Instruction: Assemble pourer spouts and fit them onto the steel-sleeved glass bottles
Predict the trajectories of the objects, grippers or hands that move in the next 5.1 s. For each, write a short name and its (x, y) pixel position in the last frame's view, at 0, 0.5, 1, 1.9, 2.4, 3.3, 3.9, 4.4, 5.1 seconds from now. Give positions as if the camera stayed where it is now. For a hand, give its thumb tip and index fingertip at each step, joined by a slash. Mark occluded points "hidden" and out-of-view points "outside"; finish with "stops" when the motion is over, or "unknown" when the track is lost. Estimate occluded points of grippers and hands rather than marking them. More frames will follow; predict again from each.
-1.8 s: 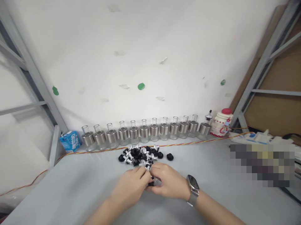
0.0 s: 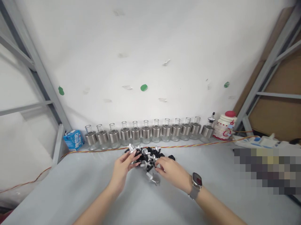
steel pourer spout with black stopper: (132, 151) (128, 153) (132, 154) (131, 155) (132, 156) (145, 166) (146, 171) (144, 172) (138, 164)
small spout flap lid with black lever: hidden hidden hidden hidden (155, 155) (151, 158) (146, 160) (147, 163) (147, 157)
left hand: (135, 153)/(136, 151) (132, 151)/(135, 152) (134, 152)/(140, 154) (137, 154)/(138, 155) (138, 155)/(138, 156) (151, 168)/(153, 165) (141, 157)/(151, 168) (143, 160)/(149, 173) (142, 160)/(138, 172)
right hand: (156, 168)/(156, 169) (149, 180)/(151, 173) (156, 162)/(155, 162) (153, 163)/(150, 163) (154, 157)/(155, 159) (155, 156)/(153, 155) (150, 162)/(151, 162) (152, 166)/(146, 165) (153, 166)/(147, 156)

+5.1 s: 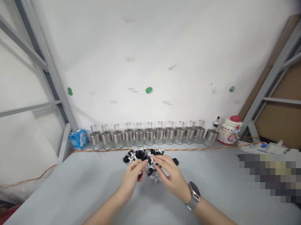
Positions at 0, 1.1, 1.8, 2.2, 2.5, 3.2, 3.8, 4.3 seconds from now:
steel pourer spout with black stopper: (142, 165) (145, 173) (145, 166) (144, 172) (146, 171) (148, 171) (151, 173) (151, 170)
small spout flap lid with black lever: (151, 159) (156, 163) (157, 160) (158, 163) (157, 165) (155, 163) stops
left hand: (146, 161)/(143, 173) (150, 171)/(149, 172) (147, 166)/(149, 164) (150, 169)/(146, 178) (157, 177)/(154, 172) (153, 171)/(154, 175) (148, 176)/(151, 174) (152, 173)/(154, 176)
right hand: (158, 167)/(151, 157) (159, 165)/(157, 167) (160, 158)/(160, 160) (163, 158)/(163, 161) (161, 161)/(163, 164) (157, 161)/(158, 164) (153, 167)/(155, 176) (154, 164)/(154, 173)

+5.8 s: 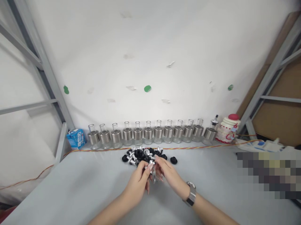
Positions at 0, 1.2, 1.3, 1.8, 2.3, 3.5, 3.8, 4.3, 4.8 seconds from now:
left hand: (151, 166)/(152, 172) (147, 159)/(148, 167) (147, 159)/(148, 167) (147, 161)/(147, 168) (148, 162)/(148, 170) (149, 163)/(148, 172) (145, 161)/(143, 170) (148, 163)/(147, 172) (145, 159)/(146, 170)
right hand: (155, 157)/(156, 167) (156, 167)/(150, 164) (155, 167)/(150, 166) (154, 167)/(150, 167) (155, 170)/(151, 174) (154, 170)/(151, 176) (159, 164)/(156, 168) (153, 161)/(155, 171) (156, 160)/(156, 168)

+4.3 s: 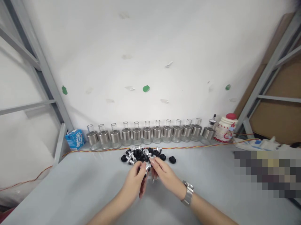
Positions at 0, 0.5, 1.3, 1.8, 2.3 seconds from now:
left hand: (146, 163)/(146, 172) (144, 159)/(145, 169) (147, 160)/(150, 167) (148, 161)/(149, 169) (148, 162)/(151, 170)

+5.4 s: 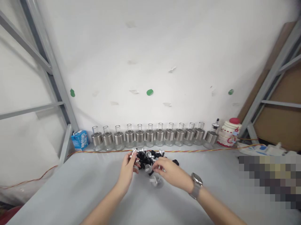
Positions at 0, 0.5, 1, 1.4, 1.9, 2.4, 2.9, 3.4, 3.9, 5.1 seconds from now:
steel pourer spout with black stopper: (134, 154) (134, 158) (145, 167) (145, 171) (144, 170) (144, 169) (149, 170) (151, 171) (149, 170) (152, 173)
small spout flap lid with black lever: hidden (151, 172) (158, 165) (156, 167) (153, 167) (157, 164) (154, 166) (155, 167) stops
bare steel pourer spout: (155, 179) (157, 188) (159, 185) stops
left hand: (137, 153)/(137, 155) (142, 156)/(139, 155) (151, 170)/(149, 167) (154, 170)/(148, 173) (153, 170)/(146, 174) (153, 168)/(150, 172) (153, 169)/(152, 179) (153, 170)/(153, 180) (157, 176)/(153, 174) (155, 175)/(158, 178)
right hand: (156, 172)/(153, 174) (151, 172)/(151, 173) (162, 161)/(161, 162) (158, 165)/(157, 166) (154, 166)/(155, 169) (159, 162)/(162, 171) (156, 165)/(157, 171) (155, 165)/(157, 171) (154, 167)/(155, 172) (156, 168)/(157, 175)

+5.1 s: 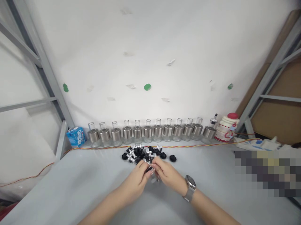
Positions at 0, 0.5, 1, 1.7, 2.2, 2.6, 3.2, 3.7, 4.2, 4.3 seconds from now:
steel pourer spout with black stopper: (149, 169) (150, 169) (150, 170) (150, 174) (149, 175) (149, 174) (150, 173) (148, 178) (148, 168) (149, 168)
small spout flap lid with black lever: (151, 164) (152, 166) (153, 167) (153, 169) (154, 171) (153, 169) (152, 167) (151, 166) (154, 159) (154, 160)
left hand: (151, 170)/(155, 173) (152, 170)/(154, 176) (154, 173)/(155, 178) (156, 176)/(157, 178) (156, 177)/(158, 178) (155, 175)/(157, 178) (151, 171)/(155, 180) (150, 168)/(156, 175) (152, 170)/(154, 168) (153, 171)/(155, 169)
right hand: (153, 164)/(154, 170) (154, 164)/(154, 167) (156, 168)/(156, 172) (157, 168)/(155, 174) (158, 168)/(156, 175) (157, 167)/(155, 173) (156, 167)/(156, 173) (155, 167)/(155, 173) (158, 157)/(155, 157) (157, 158)/(154, 157)

